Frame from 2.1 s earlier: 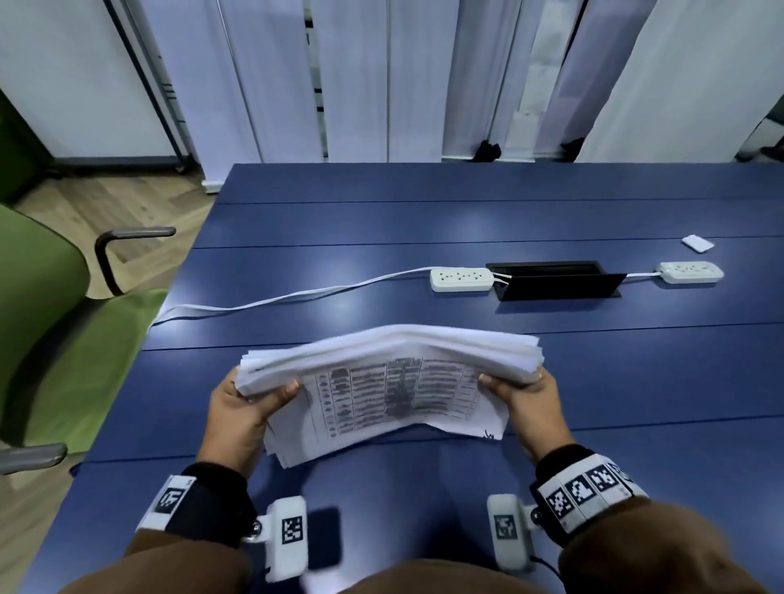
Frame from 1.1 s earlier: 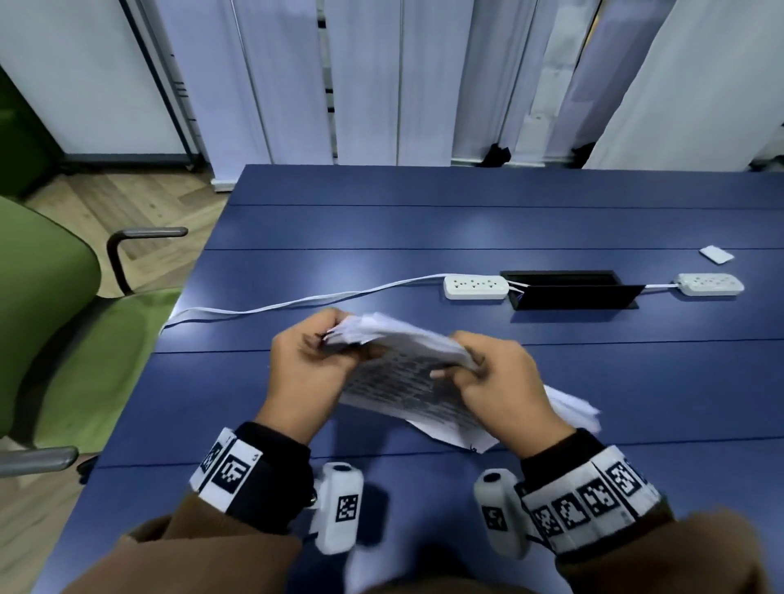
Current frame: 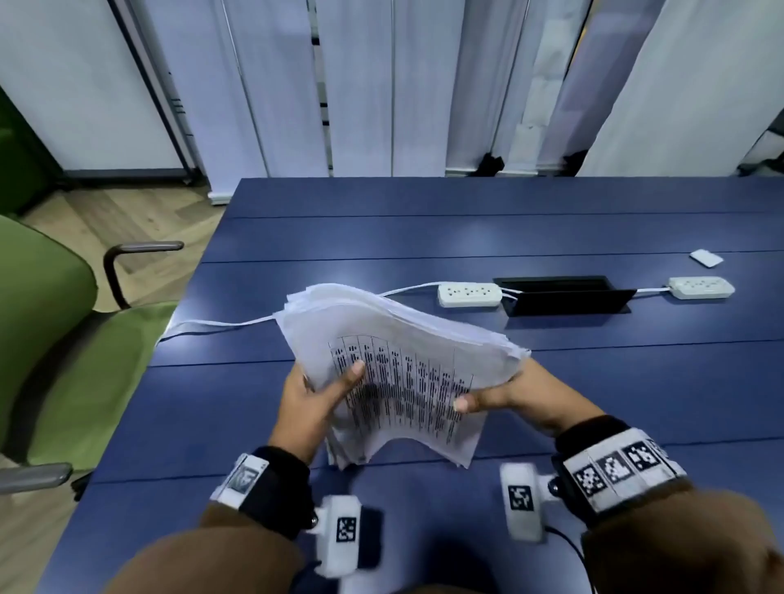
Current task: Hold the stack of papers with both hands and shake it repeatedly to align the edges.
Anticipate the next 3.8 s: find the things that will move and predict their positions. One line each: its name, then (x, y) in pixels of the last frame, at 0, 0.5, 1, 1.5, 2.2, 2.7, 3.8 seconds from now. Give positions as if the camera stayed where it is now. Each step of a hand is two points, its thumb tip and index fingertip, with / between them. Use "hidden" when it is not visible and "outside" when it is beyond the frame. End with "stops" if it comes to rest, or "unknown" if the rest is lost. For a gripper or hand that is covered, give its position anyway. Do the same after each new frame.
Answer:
stack of printed white papers: (402, 374) (400, 378) (414, 374) (410, 363) (403, 345) (402, 331) (452, 341)
left hand: (371, 372)/(357, 348) (364, 374)/(346, 342) (364, 351)/(362, 338) (378, 357)/(352, 323) (393, 345)/(356, 310) (393, 337)/(359, 297) (425, 343)/(408, 320)
right hand: (454, 407)/(444, 348) (456, 409)/(440, 349) (457, 372)/(460, 343) (449, 372)/(472, 331) (435, 377)/(453, 317) (433, 377)/(447, 315) (483, 349)/(485, 321)

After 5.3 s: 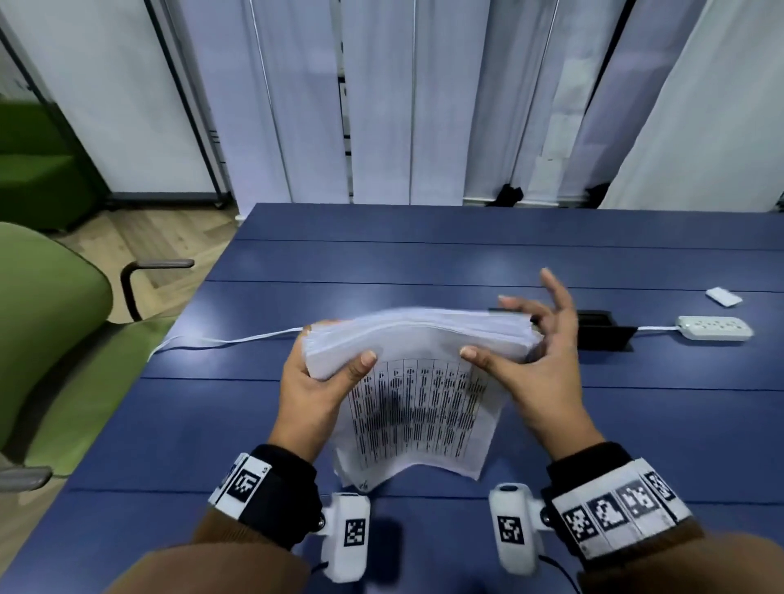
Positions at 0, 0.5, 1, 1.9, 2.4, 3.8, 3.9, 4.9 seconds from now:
stack of printed white papers: (416, 389) (406, 393) (414, 393) (410, 386) (420, 385) (403, 376) (427, 372) (426, 366)
left hand: (375, 354)/(350, 327) (338, 315)/(333, 330) (341, 318)/(333, 317) (336, 353)/(332, 320) (385, 396)/(367, 374) (397, 410)/(373, 374) (400, 423)/(380, 383) (424, 410)/(396, 368)
right hand: (467, 351)/(534, 278) (449, 367)/(477, 314) (459, 376)/(480, 325) (445, 415)/(475, 355) (470, 374)/(492, 341) (436, 410)/(459, 357) (448, 388)/(471, 353) (448, 417)/(471, 358)

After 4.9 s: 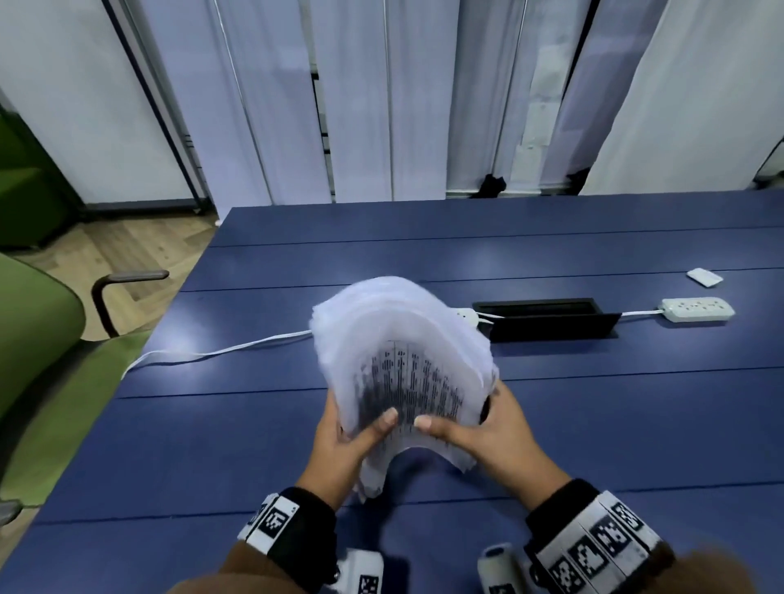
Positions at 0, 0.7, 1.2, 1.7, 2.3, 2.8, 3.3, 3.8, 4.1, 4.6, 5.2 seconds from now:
stack of printed white papers: (402, 371) (393, 365) (440, 362) (412, 382) (422, 397) (430, 402) (429, 383) (416, 396) (415, 393) (425, 408) (403, 391)
left hand: (400, 419)/(373, 375) (397, 407)/(388, 376) (414, 423)/(399, 385) (370, 380)/(364, 364) (378, 397)/(364, 351) (369, 387)/(360, 341) (407, 374)/(378, 337) (357, 359)/(342, 324) (378, 378)/(360, 340) (371, 423)/(351, 379) (325, 419)/(315, 391)
right hand: (425, 424)/(448, 360) (410, 393)/(426, 355) (429, 391)/(446, 359) (447, 387)/(456, 366) (459, 396)/(465, 350) (471, 389)/(477, 341) (460, 370)/(471, 341) (462, 369)/(471, 330) (451, 361)/(468, 309) (467, 374)/(469, 352) (496, 404)/(501, 375)

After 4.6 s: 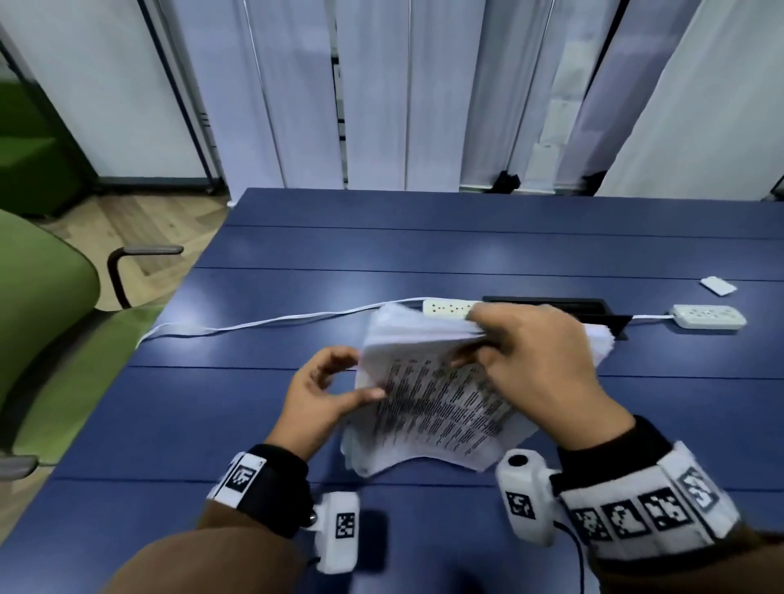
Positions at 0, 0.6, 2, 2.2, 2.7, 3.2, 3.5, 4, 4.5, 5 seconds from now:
stack of printed white papers: (439, 389) (416, 374) (415, 395) (413, 395) (417, 396) (416, 404) (416, 402) (419, 397) (419, 402) (416, 404)
left hand: (384, 401)/(366, 358) (339, 395)/(329, 369) (336, 371)/(321, 368) (309, 351)/(316, 366) (335, 351)/(316, 360) (310, 347)/(297, 357) (309, 350)/(307, 358) (333, 378)/(314, 357) (329, 364)/(316, 359) (321, 361)/(314, 367)
right hand: (483, 359)/(487, 337) (508, 391)/(513, 365) (519, 386)/(509, 365) (520, 383)/(509, 362) (502, 391)/(521, 352) (492, 407)/(515, 367) (489, 410)/(511, 366) (498, 413)/(513, 375) (502, 419)/(509, 387) (483, 425)/(504, 390)

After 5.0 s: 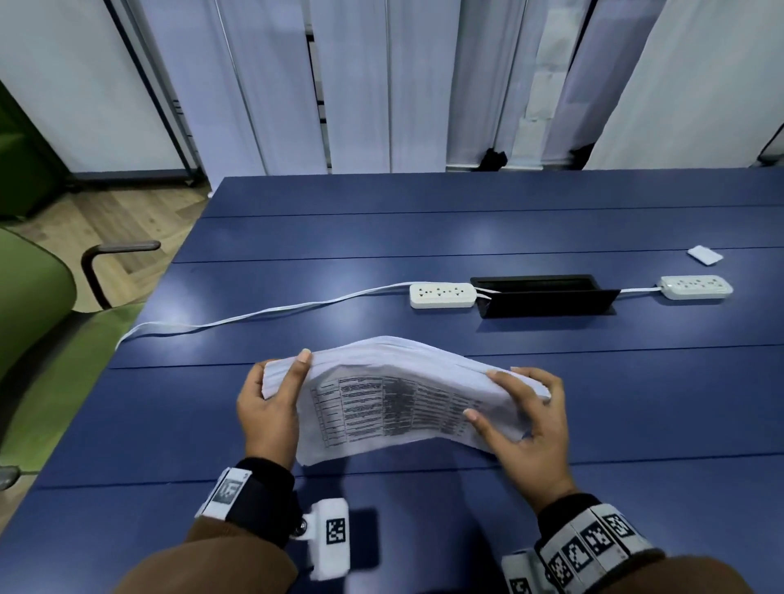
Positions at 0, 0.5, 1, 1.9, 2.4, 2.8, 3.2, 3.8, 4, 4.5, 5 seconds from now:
stack of printed white papers: (402, 393) (403, 395) (405, 398) (396, 415) (400, 389) (402, 390) (394, 396) (357, 357) (381, 351) (391, 352) (385, 342)
left hand: (302, 354)/(295, 361) (299, 356)/(290, 362) (324, 413)/(292, 376) (313, 411)/(298, 384) (310, 399)/(307, 382) (326, 404)/(309, 384) (305, 413)/(306, 388) (293, 398)/(268, 371) (309, 353)/(307, 337) (348, 368)/(317, 332) (365, 380)/(325, 336)
right hand: (471, 411)/(491, 374) (474, 417)/(506, 369) (485, 416)/(503, 390) (473, 432)/(492, 384) (482, 383)/(490, 372) (478, 405)/(497, 375) (480, 375)/(486, 346) (419, 347)/(414, 323) (434, 358)/(438, 331) (426, 364)/(464, 318) (412, 376)/(451, 329)

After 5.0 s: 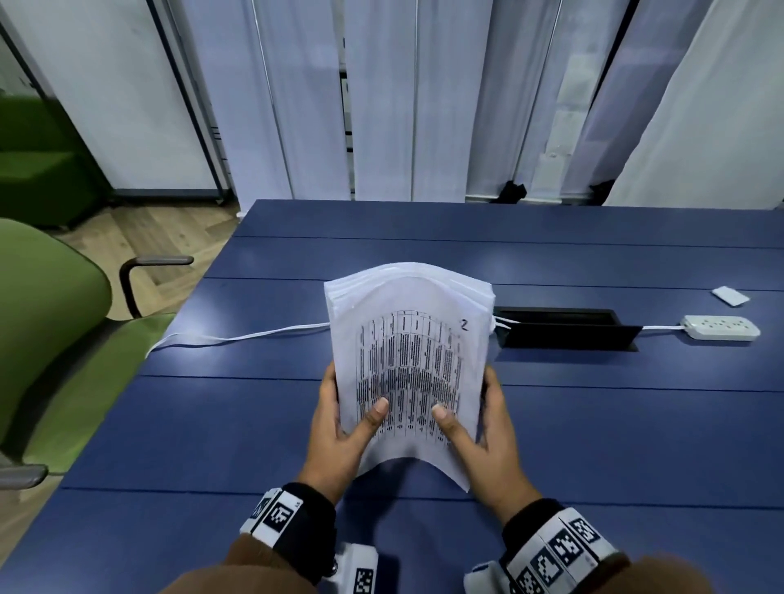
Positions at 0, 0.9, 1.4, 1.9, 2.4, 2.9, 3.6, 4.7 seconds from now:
stack of printed white papers: (410, 365) (415, 378) (412, 378) (408, 377) (402, 381) (397, 375) (422, 376) (417, 383)
left hand: (390, 401)/(352, 356) (374, 403)/(354, 373) (377, 408)/(374, 384) (367, 401)/(364, 373) (356, 387)/(339, 370) (341, 388)/(333, 366) (349, 366)/(342, 338) (355, 374)/(348, 340)
right hand: (436, 400)/(474, 356) (462, 391)/(495, 342) (452, 394)/(499, 336) (476, 371)/(511, 314) (470, 369)/(473, 346) (459, 378)/(461, 348) (496, 355)/(507, 331) (497, 336)/(467, 295)

